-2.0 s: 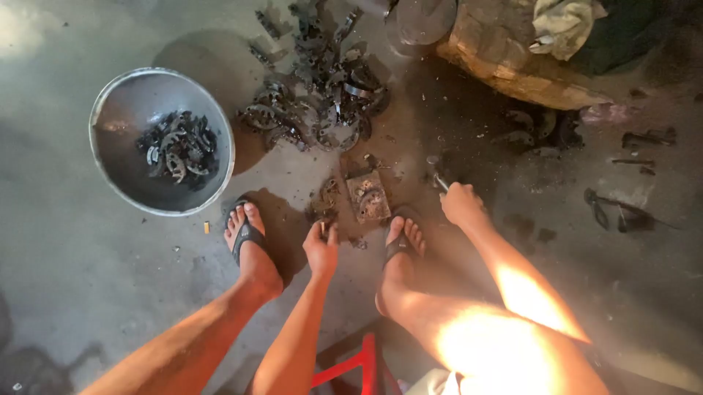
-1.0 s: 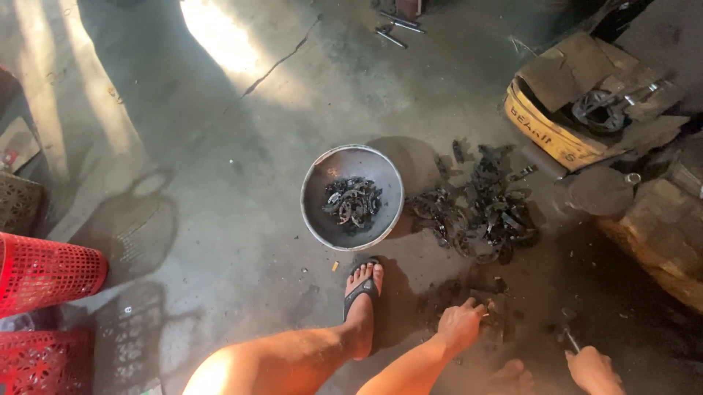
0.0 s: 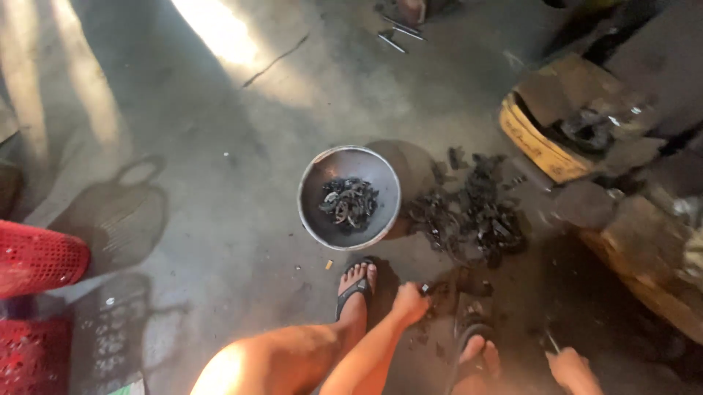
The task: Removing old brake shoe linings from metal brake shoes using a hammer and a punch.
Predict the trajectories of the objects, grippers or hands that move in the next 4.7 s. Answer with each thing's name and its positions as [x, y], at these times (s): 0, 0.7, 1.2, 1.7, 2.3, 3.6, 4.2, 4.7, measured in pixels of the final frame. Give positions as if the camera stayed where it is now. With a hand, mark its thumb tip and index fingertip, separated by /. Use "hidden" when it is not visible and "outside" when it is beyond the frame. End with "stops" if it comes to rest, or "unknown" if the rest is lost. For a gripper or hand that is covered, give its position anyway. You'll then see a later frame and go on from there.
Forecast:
hammer: [554, 343] [551, 344] [550, 345] [555, 340] [519, 344] [498, 329] [523, 334] [511, 355]
metal punch: [424, 290] [416, 311] [409, 328] [437, 293] [410, 290] [447, 310] [454, 315] [456, 325]
left hand: [428, 299]/[425, 301] [429, 319]/[425, 321] [414, 332]/[409, 335] [443, 296]/[441, 297] [418, 294]/[416, 291] [457, 312]/[454, 314] [463, 315]/[459, 320] [464, 327]/[456, 327]
right hand: [547, 351]/[560, 363] [542, 353]/[547, 364] [546, 358]/[559, 367] [550, 352]/[563, 365] [514, 352]/[527, 358] [491, 333]/[504, 351] [518, 338]/[525, 357] [505, 358]/[514, 378]

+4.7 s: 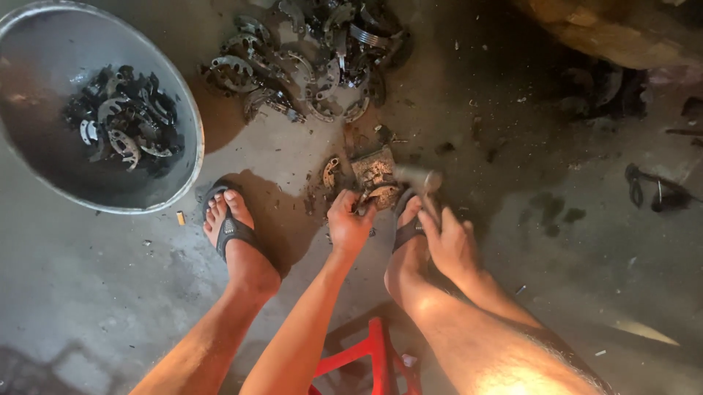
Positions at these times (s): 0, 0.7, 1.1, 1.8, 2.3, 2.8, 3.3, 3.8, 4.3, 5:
hammer: [428, 204] [469, 197] [464, 205] [469, 208] [463, 209] [467, 207] [433, 209] [410, 198] [403, 198] [424, 195]
metal punch: [360, 204] [220, 164] [256, 148] hidden hidden hidden [354, 200] stops
curved metal brake shoe: [381, 192] [246, 171] hidden hidden hidden hidden hidden hidden hidden hidden
curved brake shoe with dark lining: [232, 70] [232, 70] [232, 70] [242, 63] [325, 167] [368, 150] [381, 183] [374, 189] [376, 194] [382, 185]
left hand: [370, 200]/[361, 207] [229, 158]/[231, 167] [266, 138]/[265, 157] [240, 79]/[234, 57] [328, 181]/[314, 168] [364, 157]/[364, 148] [367, 199]/[357, 202] [364, 194]/[359, 211] [369, 191]/[362, 210] [367, 193]/[365, 205]
right hand: [422, 216]/[438, 224] [464, 205]/[459, 222] [459, 213]/[463, 235] [462, 216]/[479, 222] [463, 218]/[467, 237] [461, 218]/[456, 236] [424, 219]/[439, 230] [406, 215]/[423, 208] [405, 214]/[421, 209] [417, 209]/[432, 212]

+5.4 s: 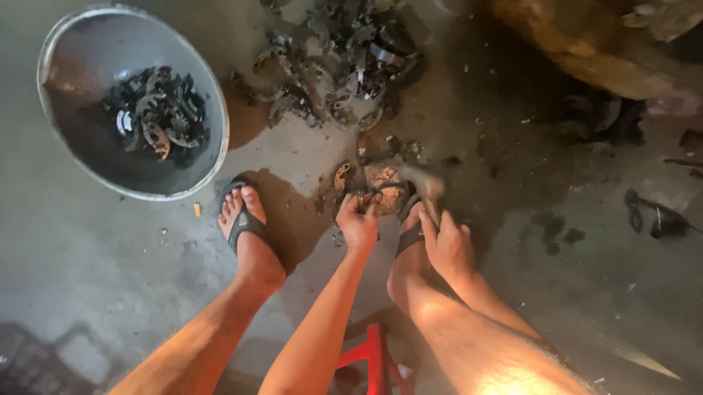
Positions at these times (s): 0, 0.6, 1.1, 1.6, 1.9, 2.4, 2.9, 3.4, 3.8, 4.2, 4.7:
hammer: [429, 206] [408, 209] [410, 201] [444, 198] [452, 202] [439, 211] [428, 215] [411, 195] [416, 197] [428, 211] [425, 201]
metal punch: [364, 202] [363, 209] [365, 212] [373, 214] [372, 212] [370, 209] [379, 208] [377, 209] [379, 211] [374, 216] [364, 196]
curved brake shoe with dark lining: [389, 191] [386, 205] [386, 201] [400, 200] [396, 197] [389, 187] [387, 186] [386, 193] [385, 199] [386, 203] [387, 193]
left hand: [372, 197]/[369, 211] [376, 198]/[364, 223] [374, 207]/[372, 215] [384, 218]/[372, 223] [398, 210]/[384, 209] [375, 203]/[367, 205] [393, 207]/[386, 213] [391, 210]/[382, 217] [395, 210]/[385, 218] [392, 214]/[376, 218] [380, 195]/[369, 187]
right hand: [423, 218]/[438, 222] [406, 225]/[424, 222] [409, 216]/[426, 210] [435, 209]/[455, 229] [447, 213]/[462, 235] [433, 222]/[449, 241] [421, 223]/[436, 228] [409, 210]/[423, 218] [408, 209]/[424, 221] [420, 223]/[434, 234] [419, 217]/[437, 229]

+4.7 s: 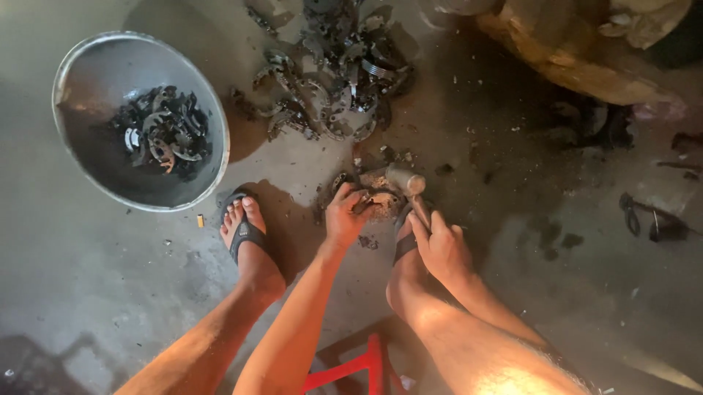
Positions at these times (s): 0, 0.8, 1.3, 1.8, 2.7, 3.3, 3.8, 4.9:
hammer: [418, 206] [426, 206] [466, 254] [475, 240] [475, 231] [483, 233] [481, 206] [448, 211]
metal punch: [360, 203] [365, 208] [313, 238] [307, 224] [370, 203] [389, 191] [407, 180] [406, 192]
curved brake shoe with dark lining: [382, 200] [383, 203] [384, 207] [384, 207] [382, 200] [389, 187] stops
left hand: [376, 202]/[364, 194] [376, 211]/[366, 205] [322, 238]/[318, 233] [312, 222]/[311, 216] [374, 203]/[373, 197] [375, 174]/[377, 170] [406, 186]/[406, 180] [405, 198]/[413, 189]
right hand: [413, 222]/[432, 234] [421, 221]/[439, 219] [462, 263]/[488, 258] [471, 255]/[487, 261] [473, 244]/[495, 245] [485, 243]/[501, 242] [475, 217]/[481, 243] [443, 221]/[455, 233]

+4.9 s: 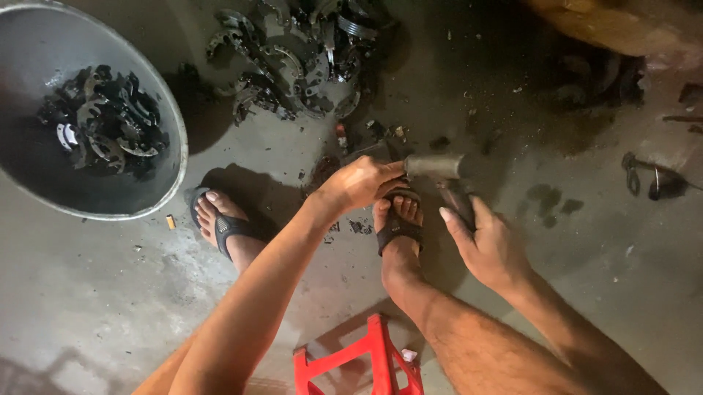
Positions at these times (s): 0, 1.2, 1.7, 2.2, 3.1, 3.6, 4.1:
hammer: [454, 199] [446, 194] [430, 190] [436, 189] [414, 197] [436, 194] [411, 188]
metal punch: [402, 176] [392, 169] [387, 171] [381, 170] [380, 177] [389, 179] [375, 179]
left hand: [402, 183]/[410, 172] [391, 178]/[383, 184] [388, 176]/[395, 170] [382, 179]/[373, 181] [377, 184]/[379, 167] [384, 187]/[379, 186] [378, 183]/[378, 184]
right hand: [449, 211]/[461, 222] [441, 207]/[462, 226] [430, 207]/[449, 219] [431, 202]/[459, 226] [411, 212]/[438, 222] [433, 213]/[454, 225] [414, 206]/[438, 214]

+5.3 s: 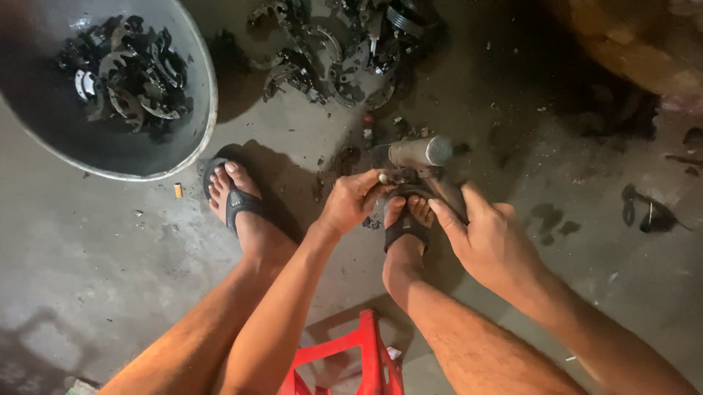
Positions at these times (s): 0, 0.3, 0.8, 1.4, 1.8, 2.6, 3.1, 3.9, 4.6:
hammer: [442, 187] [433, 194] [424, 201] [417, 203] [415, 206] [407, 215] [373, 215] [403, 207] [409, 233]
metal punch: [384, 180] [386, 183] [382, 188] [381, 193] [378, 195] [352, 203] [356, 203] [362, 204] hidden
left hand: [384, 186]/[389, 174] [385, 188]/[389, 176] [384, 188]/[388, 181] [379, 189]/[387, 182] [377, 193]/[375, 205] [364, 203]/[366, 199] [258, 232]/[256, 235] [378, 200]/[382, 197] [375, 200]/[375, 199]
right hand: [442, 204]/[467, 222] [433, 212]/[456, 226] [425, 217]/[446, 222] [417, 222]/[438, 215] [414, 229]/[437, 219] [403, 235]/[427, 215] [388, 240]/[401, 224] [396, 226]/[415, 217] [409, 248]/[425, 234]

